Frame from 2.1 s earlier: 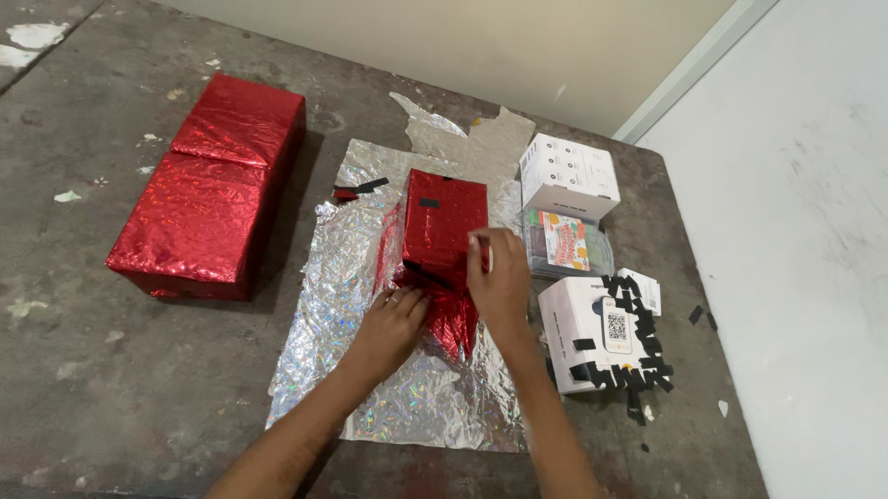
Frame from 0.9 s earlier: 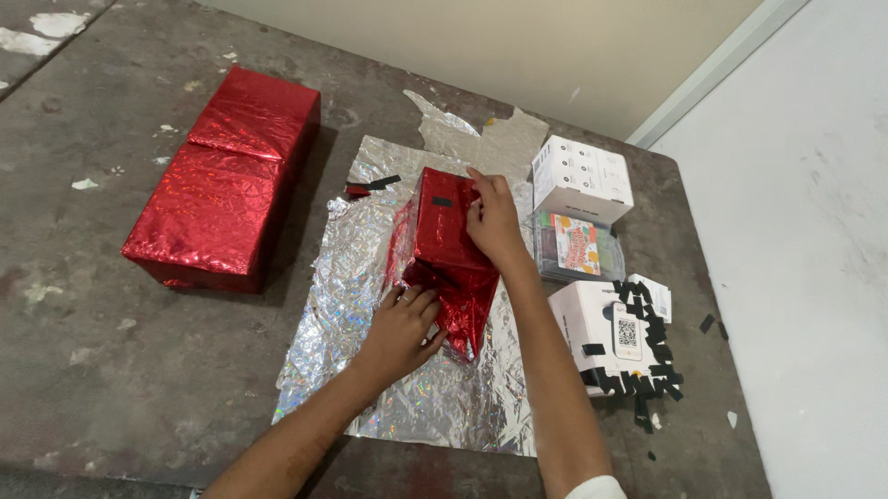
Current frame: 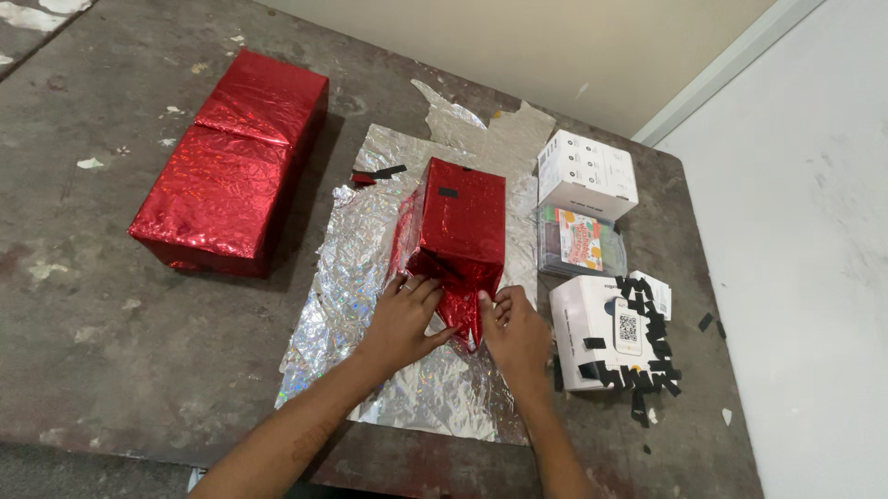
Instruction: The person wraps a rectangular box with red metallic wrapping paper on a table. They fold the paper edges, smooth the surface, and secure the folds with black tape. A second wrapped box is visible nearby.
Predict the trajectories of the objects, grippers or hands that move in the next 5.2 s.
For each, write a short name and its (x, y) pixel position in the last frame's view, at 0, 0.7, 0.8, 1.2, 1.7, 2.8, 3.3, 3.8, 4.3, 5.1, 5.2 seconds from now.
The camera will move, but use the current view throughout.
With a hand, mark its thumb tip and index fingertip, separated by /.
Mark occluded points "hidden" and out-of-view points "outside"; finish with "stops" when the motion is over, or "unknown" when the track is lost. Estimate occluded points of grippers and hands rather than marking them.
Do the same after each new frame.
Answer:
left hand: (453, 330)/(437, 290) (464, 351)/(440, 288) (465, 346)/(442, 290) (461, 351)/(452, 340) (453, 332)/(450, 327) (440, 306)/(422, 277) (430, 301)/(422, 282) (427, 299)/(429, 290) (426, 305)/(430, 290) (416, 309)/(428, 286) (412, 309)/(428, 283)
right hand: (483, 297)/(499, 303) (477, 314)/(494, 314) (481, 313)/(494, 315) (480, 313)/(490, 317) (483, 316)/(472, 294) (463, 329)/(458, 288) (460, 328)/(454, 293) (462, 329)/(450, 297) (462, 329)/(450, 296) (459, 330)/(451, 294) (453, 332)/(451, 293)

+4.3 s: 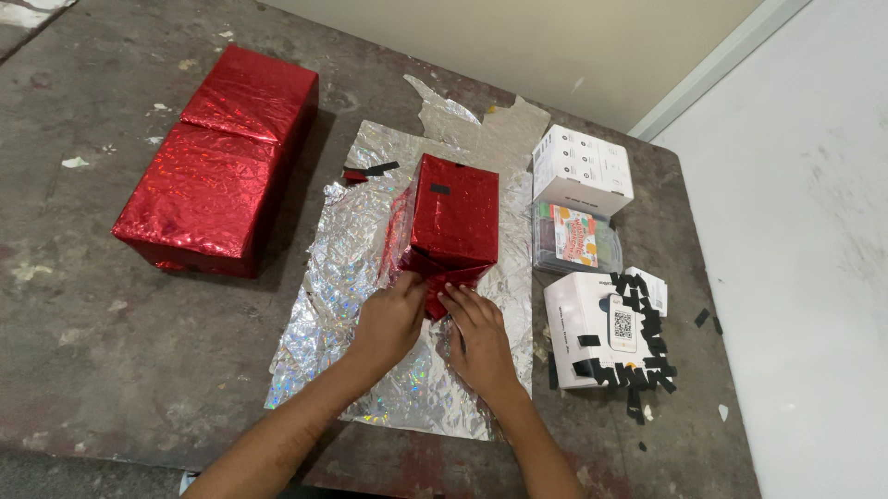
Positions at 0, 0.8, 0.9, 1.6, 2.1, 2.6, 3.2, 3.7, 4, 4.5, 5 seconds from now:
left hand: (418, 303)/(422, 287) (408, 307)/(420, 284) (404, 307)/(420, 280) (412, 315)/(417, 301) (412, 316)/(417, 302) (423, 316)/(427, 289) (418, 319)/(437, 292) (428, 326)/(436, 316) (430, 329)/(438, 317) (432, 319)/(426, 315) (431, 325)/(424, 321)
right hand: (454, 327)/(442, 294) (451, 328)/(443, 292) (446, 330)/(443, 291) (445, 327)/(452, 287) (478, 320)/(473, 285) (467, 325)/(454, 293) (464, 323)/(454, 290) (466, 319)/(459, 288) (466, 319)/(461, 289) (466, 317)/(459, 290) (465, 322)/(455, 298)

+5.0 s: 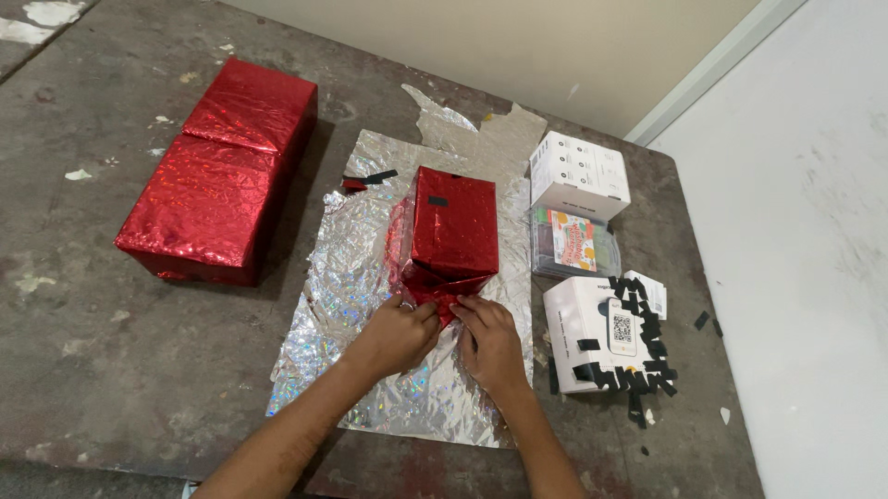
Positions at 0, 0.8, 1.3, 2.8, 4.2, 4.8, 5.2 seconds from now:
left hand: (431, 333)/(424, 329) (429, 327)/(433, 309) (417, 307)/(407, 306) (416, 332)/(425, 317) (413, 324)/(427, 299) (412, 322)/(414, 318) (408, 318)/(413, 314)
right hand: (465, 329)/(455, 306) (463, 334)/(451, 310) (475, 328)/(464, 302) (472, 335)/(459, 301) (482, 329)/(469, 300) (473, 332)/(462, 306) (457, 343)/(446, 327)

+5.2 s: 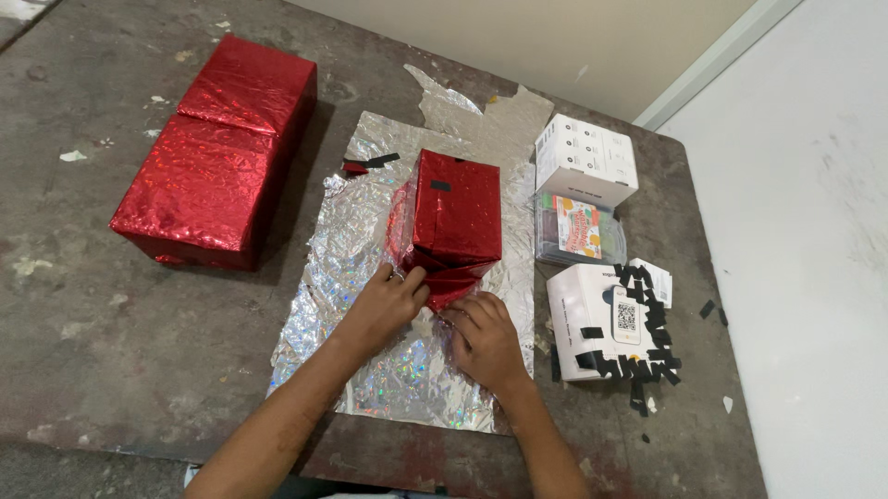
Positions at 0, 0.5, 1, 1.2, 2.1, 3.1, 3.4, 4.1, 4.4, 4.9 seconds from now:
left hand: (408, 302)/(412, 299) (408, 300)/(417, 291) (403, 300)/(412, 292) (404, 297)/(413, 288) (409, 303)/(417, 295) (400, 296)/(408, 285) (399, 297)/(409, 281) (402, 309)/(407, 298) (415, 313)/(429, 299) (412, 315)/(420, 306)

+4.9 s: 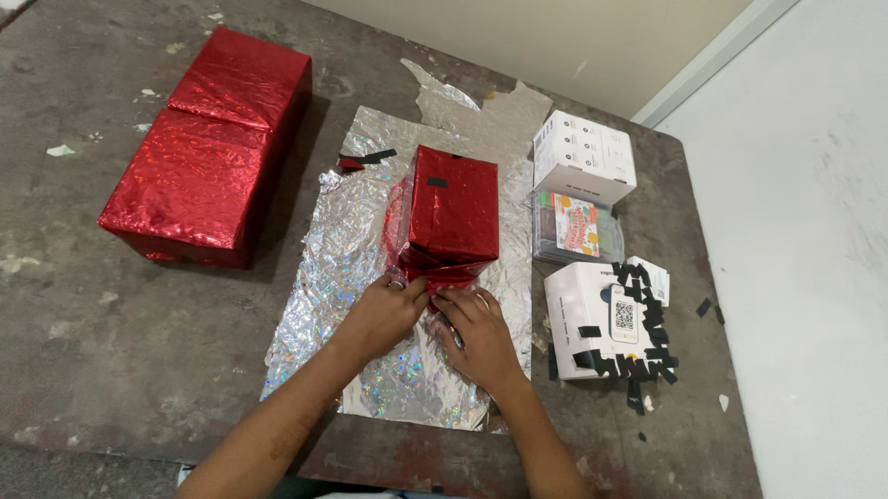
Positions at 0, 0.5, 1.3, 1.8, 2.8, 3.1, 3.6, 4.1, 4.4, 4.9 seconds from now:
left hand: (407, 312)/(415, 303) (412, 312)/(417, 299) (410, 321)/(436, 296) (405, 320)/(413, 301) (406, 316)/(411, 303) (417, 322)/(432, 303) (415, 319)/(424, 301) (411, 318)/(424, 300) (400, 308)/(400, 294) (409, 323)/(418, 310)
right hand: (439, 328)/(437, 298) (437, 331)/(437, 294) (465, 306)/(469, 284) (463, 306)/(469, 284) (436, 330)/(436, 316) (437, 331)/(443, 319) (439, 323)/(446, 290) (469, 303)/(473, 281) (467, 304)/(473, 283) (482, 307)/(474, 280)

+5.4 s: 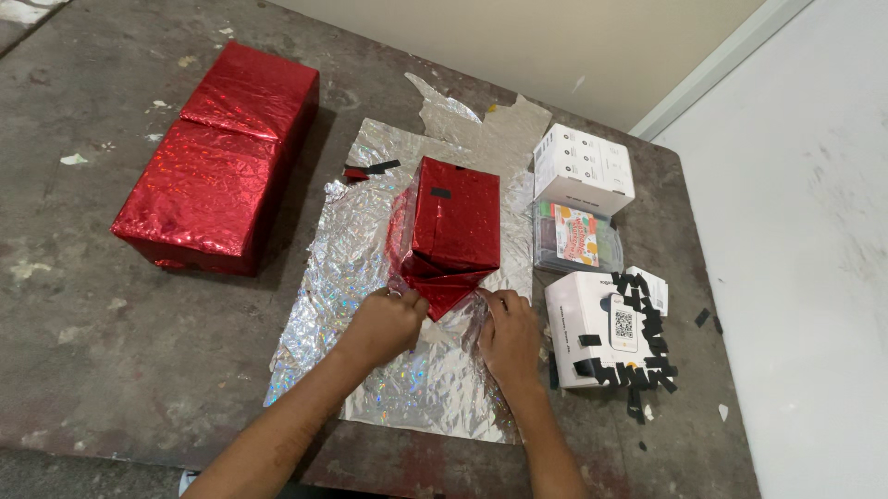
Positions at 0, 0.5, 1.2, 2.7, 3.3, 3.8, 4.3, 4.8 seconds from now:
left hand: (409, 334)/(412, 314) (416, 330)/(431, 316) (411, 318)/(415, 313) (418, 326)/(429, 315) (433, 317)/(432, 292) (419, 318)/(433, 300) (420, 319)/(431, 306) (424, 322)/(432, 311)
right hand: (490, 318)/(481, 288) (477, 327)/(464, 301) (461, 340)/(443, 320) (474, 322)/(461, 302) (463, 326)/(458, 288) (462, 325)/(458, 287) (463, 324)/(458, 289) (471, 319)/(465, 312)

